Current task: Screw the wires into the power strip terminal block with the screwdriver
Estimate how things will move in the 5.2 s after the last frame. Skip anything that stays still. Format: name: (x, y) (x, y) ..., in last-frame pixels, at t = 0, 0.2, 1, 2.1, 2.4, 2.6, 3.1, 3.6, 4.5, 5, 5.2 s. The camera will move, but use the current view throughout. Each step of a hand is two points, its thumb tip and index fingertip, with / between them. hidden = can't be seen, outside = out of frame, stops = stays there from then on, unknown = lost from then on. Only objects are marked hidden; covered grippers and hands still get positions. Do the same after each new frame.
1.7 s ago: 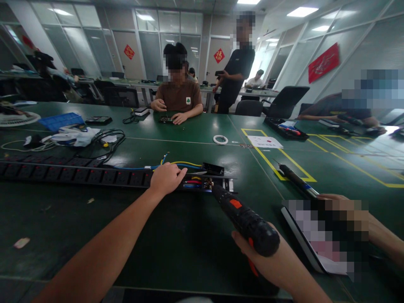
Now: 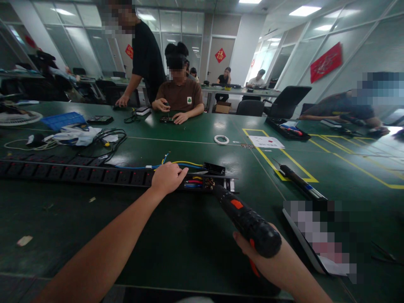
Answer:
left hand: (188, 168)/(181, 177) (188, 168)/(181, 177) (200, 189)/(200, 172) (199, 192)/(202, 176) stops

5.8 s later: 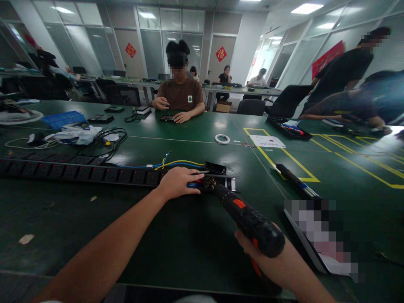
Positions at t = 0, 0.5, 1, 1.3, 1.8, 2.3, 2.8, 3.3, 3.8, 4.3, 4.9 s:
right hand: (236, 233)/(244, 241) (237, 232)/(241, 239) (237, 231)/(245, 242) (236, 232)/(245, 241) (237, 232)/(244, 241) (238, 231)/(242, 235) (239, 230)/(241, 231) (239, 230)/(240, 228) (239, 229)/(242, 231) stops

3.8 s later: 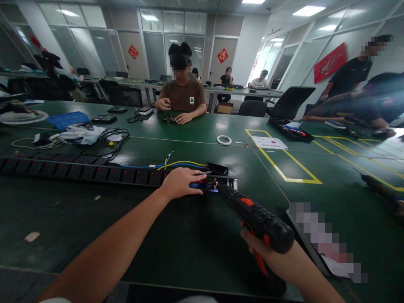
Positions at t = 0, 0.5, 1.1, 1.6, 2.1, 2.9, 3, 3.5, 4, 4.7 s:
black and orange cordless screwdriver: (260, 221) (259, 221) (258, 219) (251, 208) (248, 198) (248, 196) (247, 197) (246, 197) stops
long black power strip: (125, 176) (125, 176) (125, 174) (126, 170) stops
left hand: (203, 192)/(206, 176) (203, 192)/(205, 176) (198, 190)/(205, 177) (195, 185)/(202, 173) (197, 181)/(200, 167) (205, 181)/(198, 166) stops
right hand: (242, 230)/(245, 232) (243, 231)/(244, 229) (241, 228)/(246, 231) (235, 219)/(236, 219) (232, 210)/(231, 206) (232, 208)/(236, 213) (233, 208)/(235, 212) (232, 209)/(236, 214) (233, 211)/(236, 213) (234, 210)/(234, 209)

